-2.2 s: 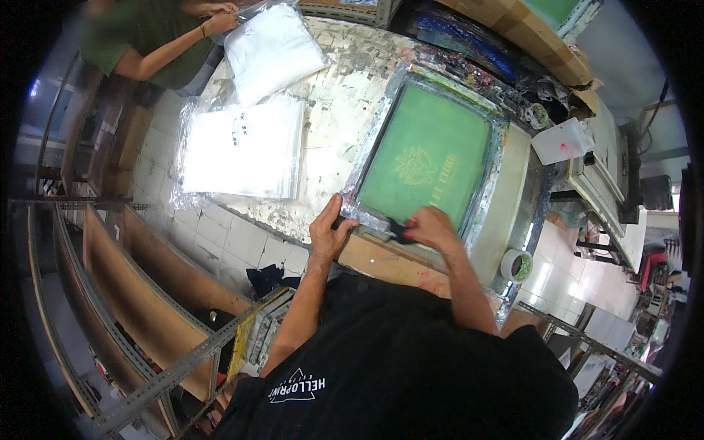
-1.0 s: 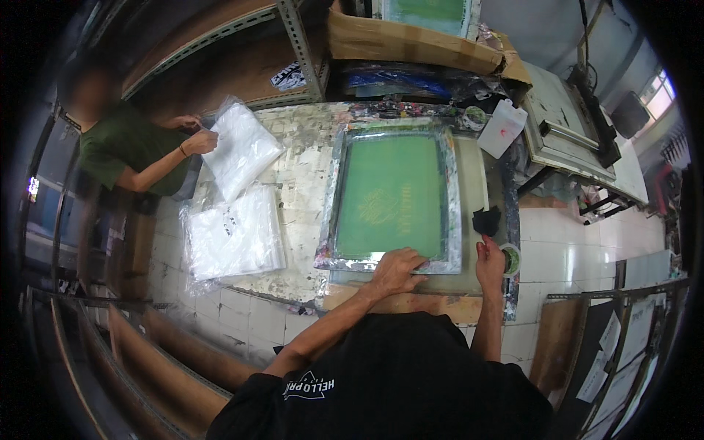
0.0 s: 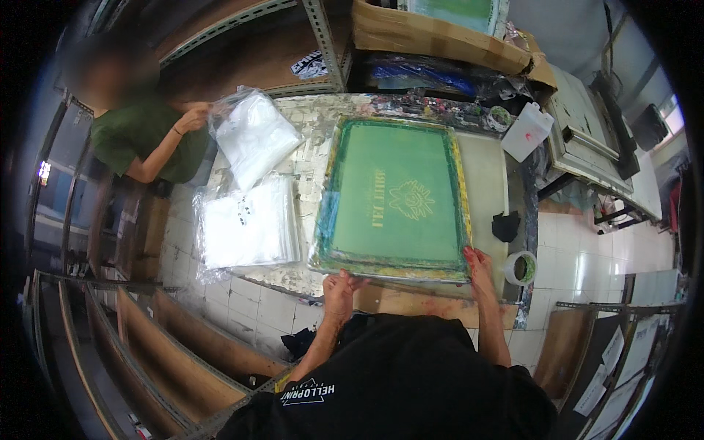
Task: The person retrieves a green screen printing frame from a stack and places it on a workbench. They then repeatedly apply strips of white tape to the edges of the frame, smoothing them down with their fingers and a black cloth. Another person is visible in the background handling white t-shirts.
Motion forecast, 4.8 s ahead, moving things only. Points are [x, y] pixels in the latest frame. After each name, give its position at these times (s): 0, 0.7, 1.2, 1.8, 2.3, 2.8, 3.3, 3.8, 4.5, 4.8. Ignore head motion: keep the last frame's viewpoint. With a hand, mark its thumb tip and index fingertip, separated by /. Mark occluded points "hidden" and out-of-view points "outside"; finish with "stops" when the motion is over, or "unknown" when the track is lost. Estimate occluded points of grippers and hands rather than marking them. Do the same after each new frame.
green screen printing frame: [395, 196] [414, 208] stops
roll of tape: [520, 267] [520, 267] [518, 267] [402, 258] [437, 260] [493, 256] [497, 259] [525, 345] [520, 235] [513, 268]
strip of clear tape: hidden hidden hidden hidden [379, 254] [408, 251] [396, 252] [286, 388] [230, 387] [227, 373]
left hand: [344, 271]/[348, 280] [367, 276]/[379, 287] [369, 281]/[375, 297] [388, 262]/[388, 251] [336, 242]/[335, 244] [337, 241]/[333, 247] [304, 237]/[305, 241] [102, 286]/[109, 270] [111, 285]/[119, 278] [111, 270]/[118, 261]
right hand: [467, 248]/[463, 255] [501, 277]/[511, 270] [511, 287]/[517, 274] [408, 282]/[407, 264] [446, 276]/[449, 253] [482, 261]/[491, 249] [483, 259]/[490, 253] [507, 394]/[520, 410] [513, 240]/[518, 242] [499, 272]/[512, 263]

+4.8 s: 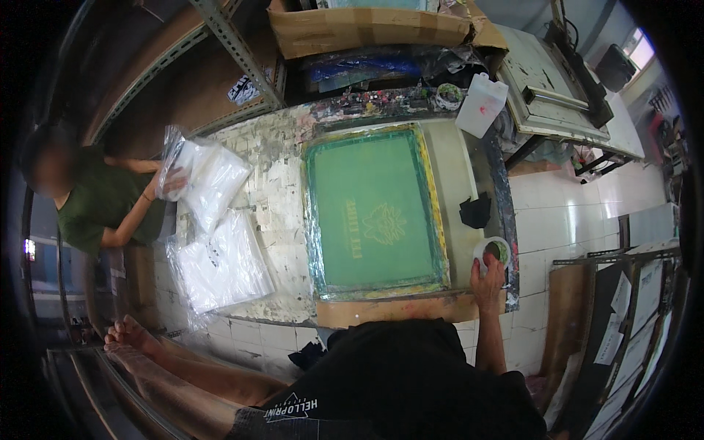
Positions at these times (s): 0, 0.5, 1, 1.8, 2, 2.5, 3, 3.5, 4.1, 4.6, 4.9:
roll of tape: [492, 254] [493, 256] [493, 256] [493, 256] [493, 256] [493, 256] [493, 256] [493, 256] [494, 257] [415, 249] [395, 262]
strip of clear tape: [231, 416] [237, 367] [347, 127] [354, 131] [352, 128] [354, 131] [356, 131] [362, 133] [359, 140] stops
left hand: [108, 349]/[110, 340] [106, 288]/[111, 277] [279, 156]/[276, 161] [307, 152]/[292, 154] [309, 152]/[288, 141] [333, 165]/[323, 147] [329, 164]/[304, 148] [333, 163]/[305, 149] [310, 225]/[288, 214] [385, 244]/[386, 224] [370, 257]/[368, 253]
right hand: [478, 260]/[489, 250] [431, 366]/[428, 325] [422, 139]/[426, 144] [420, 136]/[429, 137] [410, 136]/[426, 118] [382, 151]/[394, 130] [387, 145]/[422, 125] [400, 149]/[429, 131] [489, 281]/[494, 267] [418, 272]/[423, 253] [405, 282]/[407, 263]

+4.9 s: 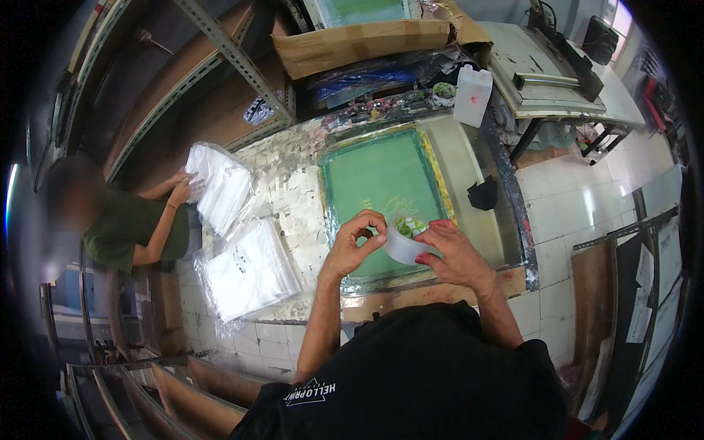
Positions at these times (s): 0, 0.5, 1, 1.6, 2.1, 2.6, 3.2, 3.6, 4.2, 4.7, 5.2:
roll of tape: [408, 238] [423, 246] [443, 245] [475, 250] [481, 268] [467, 325] [515, 235] stops
strip of clear tape: hidden [394, 245] [392, 241] [391, 244] [324, 331] [262, 401] [289, 431] [291, 425] [322, 278] [411, 239] [439, 222]
left hand: [386, 238]/[383, 235] [390, 243]/[387, 248] [360, 237]/[352, 242] [323, 237]/[316, 241] [154, 303]/[155, 304] [124, 377]/[127, 367] [135, 372]/[137, 373] [132, 357]/[137, 366] [250, 283]/[238, 285] [357, 221]/[350, 219] [409, 181]/[407, 174]
right hand: [421, 259]/[420, 241] [426, 260]/[431, 239] [452, 264]/[454, 240] [466, 245]/[469, 237] [465, 332]/[483, 321] [470, 372]/[488, 367] [503, 235]/[514, 227] [431, 293]/[437, 238] [427, 273]/[426, 251] [483, 267]/[478, 254] [478, 293]/[479, 274]

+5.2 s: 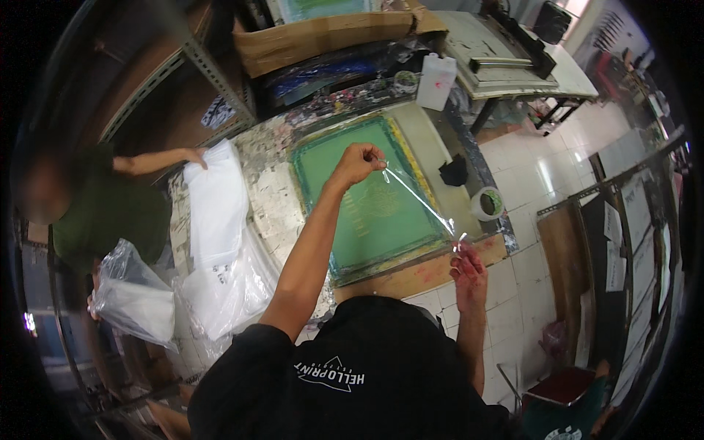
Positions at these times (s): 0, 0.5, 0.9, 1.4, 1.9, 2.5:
strip of clear tape: [419, 201] [412, 185] [414, 187] [413, 187] [414, 187] [411, 182]
left hand: [384, 167]/[381, 160] [395, 158]/[389, 140] [394, 159]/[388, 141] [394, 161]/[386, 140] [408, 191]/[386, 150] [425, 227]/[403, 182]
right hand: [468, 261]/[464, 244] [434, 256]/[433, 238] [433, 254]/[433, 237] [431, 253]/[433, 237] [438, 251]/[432, 236] [434, 247]/[432, 237]

